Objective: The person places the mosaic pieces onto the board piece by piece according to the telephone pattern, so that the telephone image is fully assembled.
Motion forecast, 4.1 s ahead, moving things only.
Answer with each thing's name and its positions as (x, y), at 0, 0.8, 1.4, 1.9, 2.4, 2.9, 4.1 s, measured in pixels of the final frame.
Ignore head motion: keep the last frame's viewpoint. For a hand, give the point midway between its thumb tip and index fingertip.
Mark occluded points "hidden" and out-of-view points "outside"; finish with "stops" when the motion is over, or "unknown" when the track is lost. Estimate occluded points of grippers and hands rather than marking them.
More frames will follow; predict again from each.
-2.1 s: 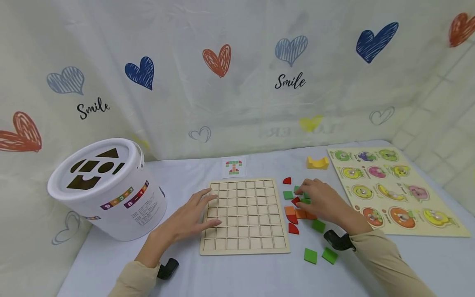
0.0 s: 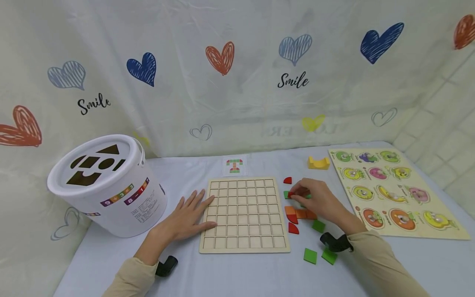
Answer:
red quarter-circle tile: (291, 195) (266, 190) (260, 189) stops
right hand: (298, 198) (272, 191) (266, 188) (265, 189) (265, 189) (264, 190) (296, 195)

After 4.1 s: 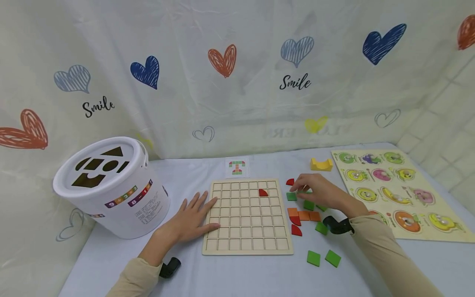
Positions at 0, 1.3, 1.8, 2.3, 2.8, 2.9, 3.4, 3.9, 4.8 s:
green square tile: (292, 196) (289, 196) (287, 194) (260, 192) (254, 194) stops
right hand: (299, 197) (293, 199) (291, 195) (266, 193) (258, 192) stops

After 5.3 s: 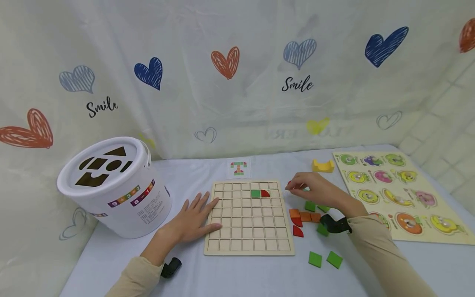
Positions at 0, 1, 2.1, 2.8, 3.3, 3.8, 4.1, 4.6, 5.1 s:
green square tile: (314, 197) (314, 197) (313, 196) (301, 193) (263, 194) (246, 193) stops
right hand: (295, 193) (317, 200) (317, 199) (306, 194) (270, 196) (251, 192) stops

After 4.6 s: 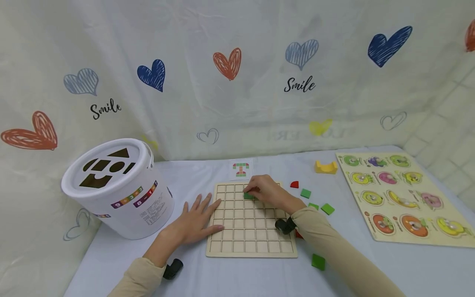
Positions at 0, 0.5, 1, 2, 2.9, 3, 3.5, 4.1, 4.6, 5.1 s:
green square tile: (306, 193) (306, 193) (306, 193) (306, 193) (305, 193) (305, 194) (306, 193) (306, 194) (279, 195) (246, 194)
right hand: (252, 195) (252, 195) (251, 197) (314, 193) (310, 194) (310, 194) (311, 194) (311, 195) (284, 197) (251, 194)

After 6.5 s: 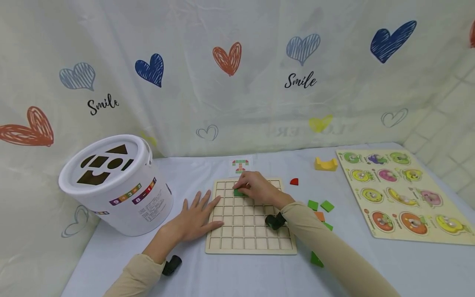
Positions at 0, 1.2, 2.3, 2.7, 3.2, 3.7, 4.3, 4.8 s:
red quarter-circle tile: (294, 181) (294, 181) (295, 183) (298, 185) (302, 186) (305, 188) (293, 189) (268, 189)
right hand: (241, 192) (242, 193) (298, 188) (304, 189) (307, 189) (309, 191) (300, 191) (273, 193)

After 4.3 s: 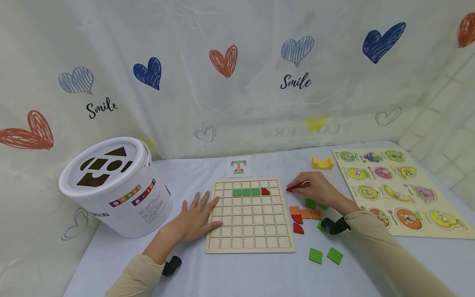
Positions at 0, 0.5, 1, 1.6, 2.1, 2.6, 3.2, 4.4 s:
red quarter-circle tile: (291, 188) (266, 188) (247, 191) (235, 188) (227, 192) stops
right hand: (297, 190) (271, 192) (252, 196) (240, 191) (233, 190) (233, 193) (233, 192) (241, 199)

